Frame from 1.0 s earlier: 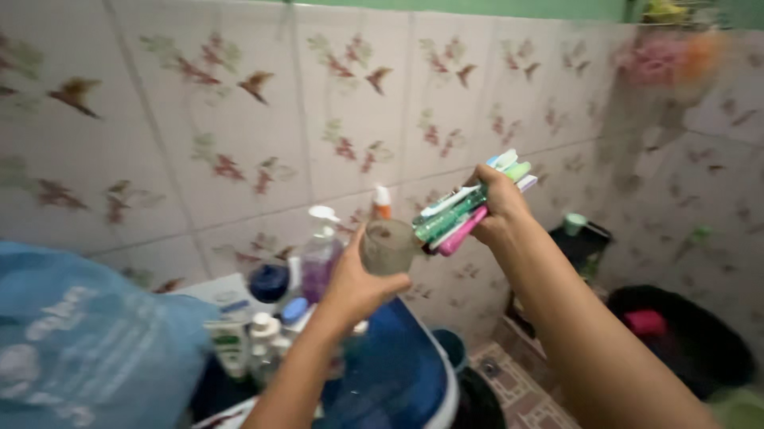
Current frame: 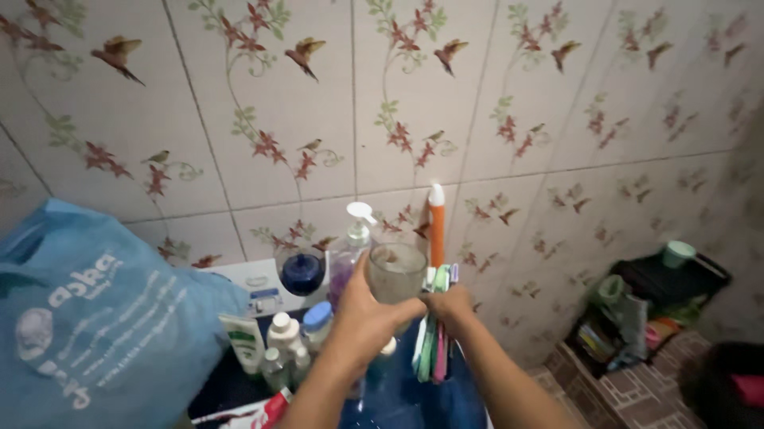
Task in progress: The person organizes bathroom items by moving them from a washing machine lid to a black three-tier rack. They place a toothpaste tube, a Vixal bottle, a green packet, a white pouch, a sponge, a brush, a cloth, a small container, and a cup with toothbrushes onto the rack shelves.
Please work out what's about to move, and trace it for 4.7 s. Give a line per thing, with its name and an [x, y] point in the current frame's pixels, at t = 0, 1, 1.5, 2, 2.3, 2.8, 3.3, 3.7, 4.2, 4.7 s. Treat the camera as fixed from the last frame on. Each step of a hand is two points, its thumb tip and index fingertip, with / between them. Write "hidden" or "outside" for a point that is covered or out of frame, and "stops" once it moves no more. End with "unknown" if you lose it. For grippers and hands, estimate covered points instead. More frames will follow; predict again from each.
clear glass cup: [396, 274] [419, 266] [444, 266] [536, 274] [597, 292] [589, 306] [577, 305] [621, 310] [632, 321] [618, 312]
bunch of colorful toothbrushes: [434, 324] [414, 343] [418, 351] [400, 324] stops
left hand: [422, 303]/[398, 254] [443, 289]/[411, 248] [468, 291]/[444, 252] [560, 284]/[512, 256] [624, 287]/[574, 278] [593, 287]/[590, 299] [577, 290]/[580, 306] [624, 303]/[613, 314] [620, 312]/[630, 319] [607, 304]/[611, 308]
right hand: [423, 297]/[432, 297] [404, 304]/[398, 308] [414, 309]/[408, 300] [553, 276]/[544, 269] [651, 295]/[638, 291] [691, 304]/[681, 312] [696, 309]/[691, 315] [721, 309]/[717, 315] [687, 336]/[682, 338] [644, 326]/[639, 332]

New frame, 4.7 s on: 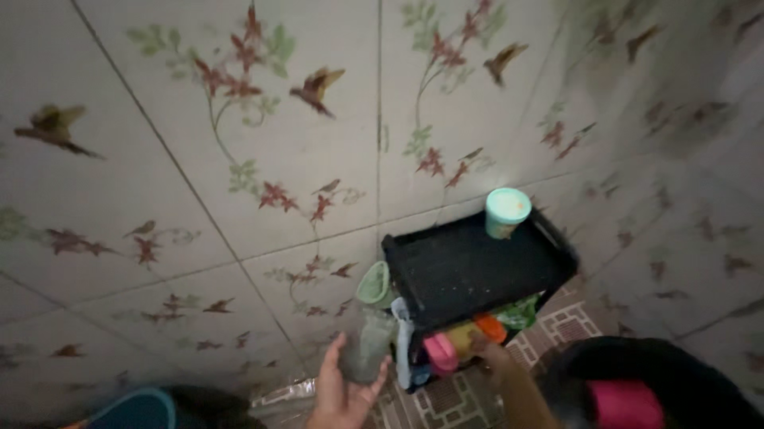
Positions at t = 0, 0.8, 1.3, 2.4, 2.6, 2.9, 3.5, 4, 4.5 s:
clear glass cup: [366, 347] [363, 331] [320, 318] outside outside outside outside outside outside
yellow sponge: [463, 340] [498, 358] [355, 396] outside outside outside outside outside hidden
left hand: [343, 336]/[364, 334] [333, 319]/[352, 319] [296, 280]/[249, 266] outside outside outside outside outside outside
right hand: [471, 332]/[466, 339] [511, 353]/[504, 339] [405, 419]/[369, 374] outside outside outside outside outside outside

